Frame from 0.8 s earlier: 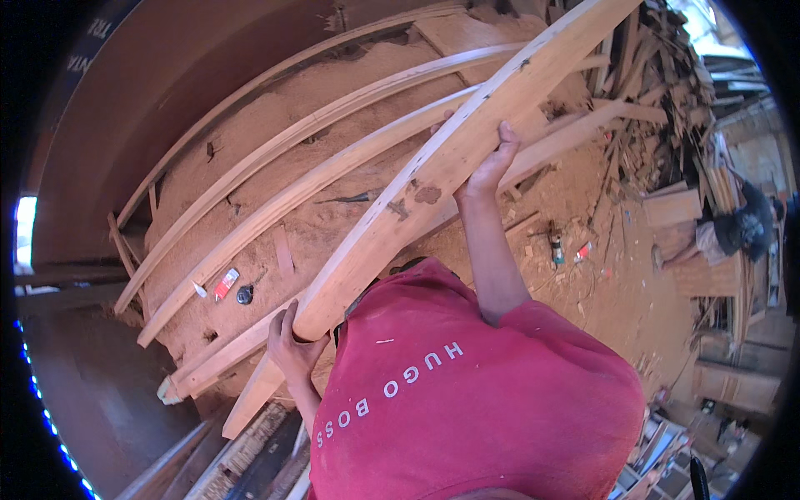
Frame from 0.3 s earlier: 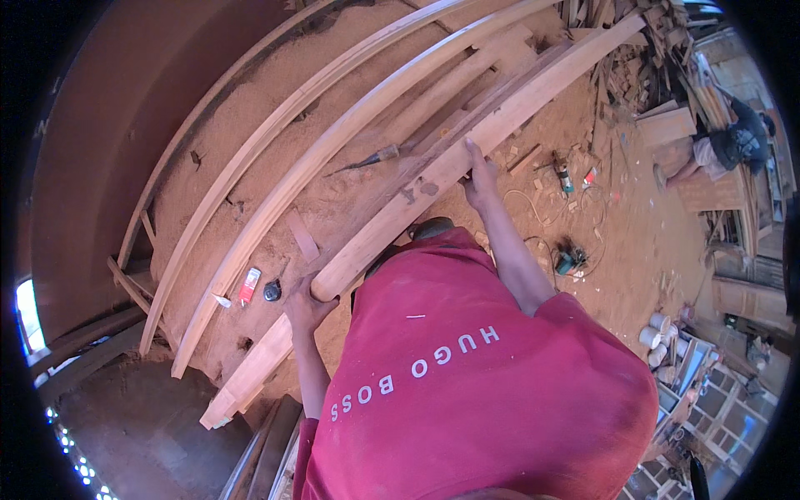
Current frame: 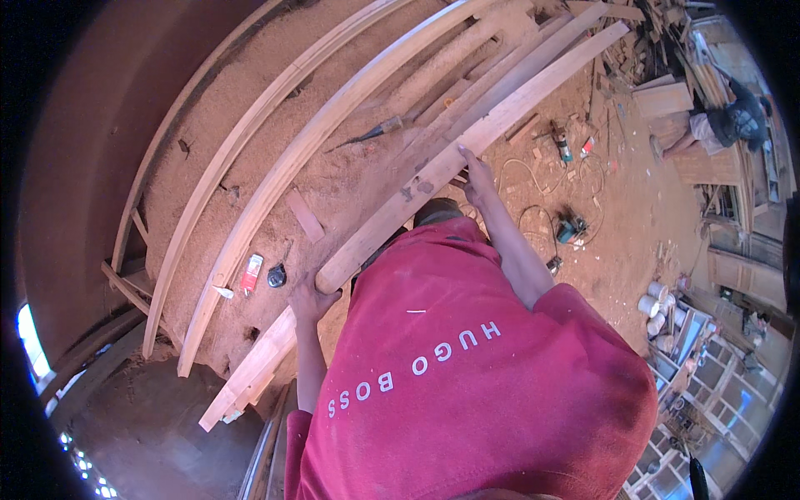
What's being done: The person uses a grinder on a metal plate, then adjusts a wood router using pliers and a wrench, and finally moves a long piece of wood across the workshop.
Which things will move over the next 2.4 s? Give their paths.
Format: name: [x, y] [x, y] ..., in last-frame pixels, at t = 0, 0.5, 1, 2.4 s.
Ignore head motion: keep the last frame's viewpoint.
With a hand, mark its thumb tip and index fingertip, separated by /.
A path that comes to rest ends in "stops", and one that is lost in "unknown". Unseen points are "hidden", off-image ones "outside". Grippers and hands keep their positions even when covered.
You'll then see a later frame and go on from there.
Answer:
long wooden plank with dark knots: [446, 166] [433, 166] [435, 156] [456, 142]
left hand: [338, 293]/[319, 268] [339, 289]/[321, 263] [349, 283]/[332, 255] [381, 249]/[363, 224]
right hand: [461, 147]/[456, 153] [442, 150]/[442, 156] [454, 125]/[460, 114] [484, 137]/[458, 125]

